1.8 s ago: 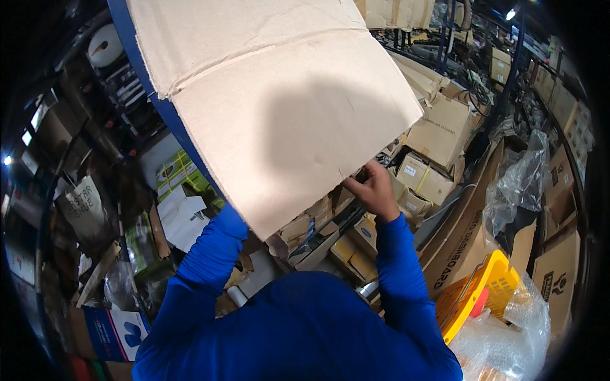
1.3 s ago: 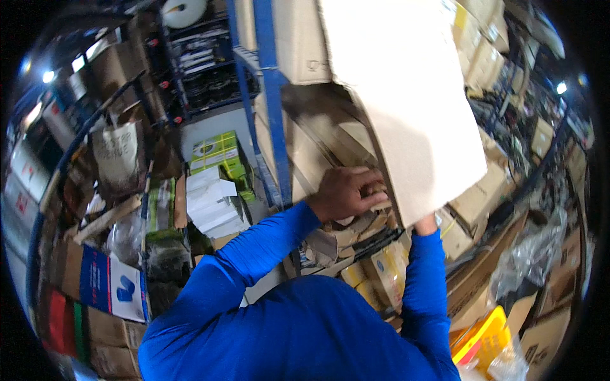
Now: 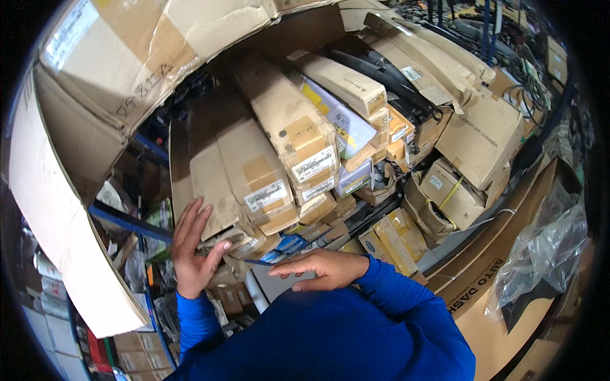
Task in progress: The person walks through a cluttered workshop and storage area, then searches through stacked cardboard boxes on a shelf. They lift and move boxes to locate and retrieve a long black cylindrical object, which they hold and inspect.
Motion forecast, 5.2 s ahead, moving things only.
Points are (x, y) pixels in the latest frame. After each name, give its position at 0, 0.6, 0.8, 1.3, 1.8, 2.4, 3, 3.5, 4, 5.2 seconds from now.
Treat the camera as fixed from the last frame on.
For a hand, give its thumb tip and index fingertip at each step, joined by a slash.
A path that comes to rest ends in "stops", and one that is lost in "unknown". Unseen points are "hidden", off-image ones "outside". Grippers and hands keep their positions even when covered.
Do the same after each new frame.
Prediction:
left hand: (230, 242)/(209, 208) (229, 232)/(210, 207) (227, 232)/(210, 206) (227, 233)/(211, 209) (224, 232)/(211, 209) (222, 233)/(208, 211) (226, 232)/(211, 210) (225, 232)/(211, 210) (227, 232)/(213, 210) (194, 211)/(187, 202)
right hand: (297, 291)/(272, 273) (324, 303)/(305, 285) (324, 302)/(305, 286) (324, 303)/(309, 286) (325, 297)/(313, 283) (323, 296)/(312, 282) (323, 296)/(314, 283) (323, 295)/(313, 281) (324, 293)/(312, 280) (319, 295)/(310, 282)

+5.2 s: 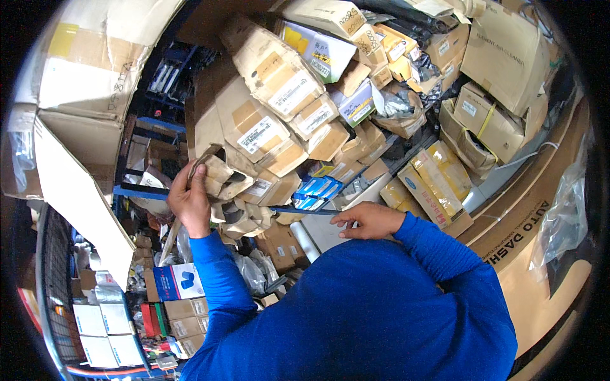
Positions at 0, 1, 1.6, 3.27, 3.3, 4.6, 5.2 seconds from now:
long cardboard box with white label and torn end flap: (431, 7) (431, 7) (431, 7) outside outside outside outside
left hand: (203, 167)/(197, 161) (224, 178)/(203, 151) (240, 193)/(221, 163) (240, 199)/(221, 174) stops
right hand: (343, 237)/(334, 223) (345, 240)/(336, 222) (344, 237)/(338, 223) (439, 18)/(451, 30) (437, 17)/(451, 29) (451, 34)/(444, 3) (473, 31)/(459, 2)

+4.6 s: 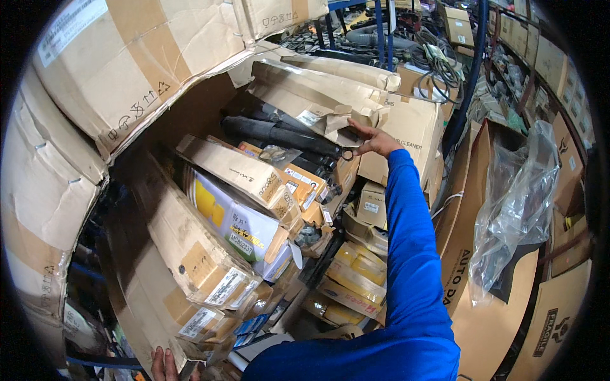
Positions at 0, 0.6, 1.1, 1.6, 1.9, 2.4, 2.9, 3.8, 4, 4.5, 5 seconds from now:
long narrow plain cardboard box: (313, 90) (313, 90) (313, 90) (313, 90) (313, 90) (318, 89) (268, 114) (302, 112) (296, 106) (313, 106) (305, 108)
right hand: (355, 153)/(349, 119) (375, 142)/(362, 112) (368, 153)/(366, 117) (369, 158)/(377, 126) (380, 130)/(401, 123) (368, 119)/(372, 115) (276, 170)/(274, 161) (346, 143)/(338, 138) (344, 112)/(342, 121) (322, 127)/(331, 147) (298, 170)/(325, 135)

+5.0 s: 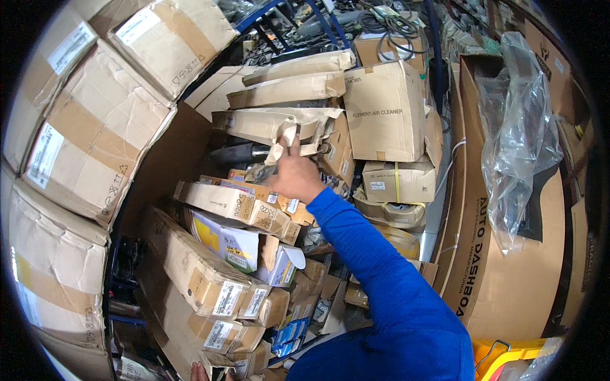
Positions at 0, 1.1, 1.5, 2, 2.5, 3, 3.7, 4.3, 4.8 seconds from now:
long cardboard box with white label and torn end flap: (307, 129) (264, 123) (278, 126) (275, 129) (288, 135) (287, 165) (309, 194) (331, 176) (301, 136)
black cylindrical shock absorber: hidden hidden hidden hidden hidden (380, 231) (391, 282) (384, 311) (388, 279)
long narrow plain cardboard box: (253, 126) hidden hidden hidden hidden (308, 125) stops
left hand: (228, 373)/(201, 368) (231, 372)/(207, 364) (230, 375)/(206, 365) (229, 376)/(203, 368) (320, 281)/(326, 264) (322, 168)/(338, 163) (306, 166)/(320, 158) (338, 189)/(338, 176) (276, 116)/(268, 124)
right hand: (274, 179)/(289, 138) (315, 130)/(313, 121) (334, 148)/(327, 134) (332, 158)/(330, 139) (350, 178)/(345, 155) (383, 243)/(383, 203) (392, 293)/(399, 243) (371, 313)/(376, 280) (390, 329)/(404, 305)

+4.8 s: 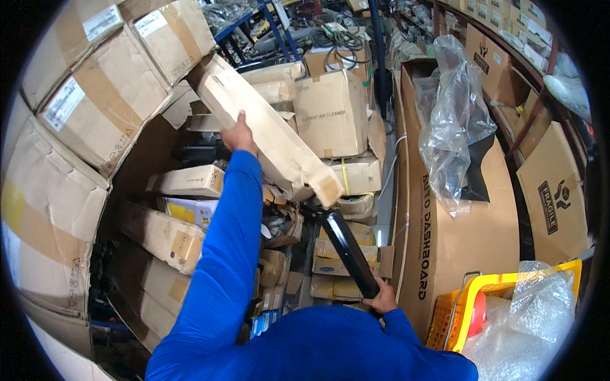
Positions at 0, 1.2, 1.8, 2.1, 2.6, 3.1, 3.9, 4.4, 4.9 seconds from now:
long cardboard box with white label and torn end flap: (262, 129) (238, 134) (243, 132) (246, 130) (264, 127) (257, 133) (221, 126) stops
black cylindrical shock absorber: (349, 252) (352, 216) (339, 217) (342, 211) (338, 205) (329, 198) (280, 148) stops
left hand: (241, 112)/(234, 121) (290, 143)/(280, 124) (279, 156)/(272, 155) (278, 163)/(272, 162) (284, 175)/(283, 167) (281, 179)/(283, 170) (294, 170)/(295, 179) (337, 189)/(334, 190) (320, 187)/(315, 184)
right hand: (361, 301)/(370, 277) (362, 271)/(370, 244) (360, 268)/(361, 243) (362, 268)/(360, 242) (363, 248)/(361, 218) (338, 223)/(331, 201) (271, 100)/(272, 93) (411, 173)/(428, 160) (421, 180)/(437, 155)

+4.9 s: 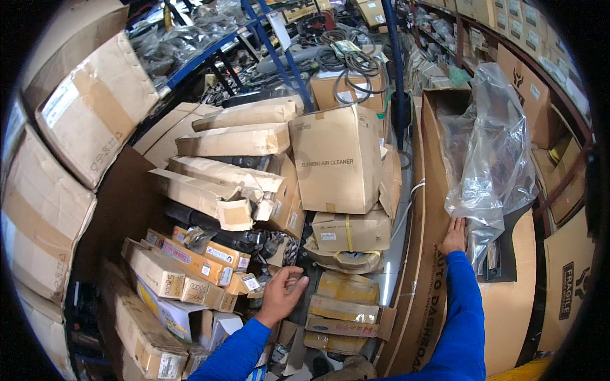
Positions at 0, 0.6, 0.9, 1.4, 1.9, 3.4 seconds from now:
left hand: (305, 280)/(300, 272) (292, 122)/(290, 98) (278, 107)/(278, 104) (269, 118)/(272, 115) (268, 117)/(261, 112) (331, 205)/(322, 197)
right hand: (436, 246)/(458, 216) (437, 242)/(456, 220) (439, 246)/(460, 215) (444, 244)/(462, 215) (442, 246)/(460, 216) (450, 237)/(463, 208)

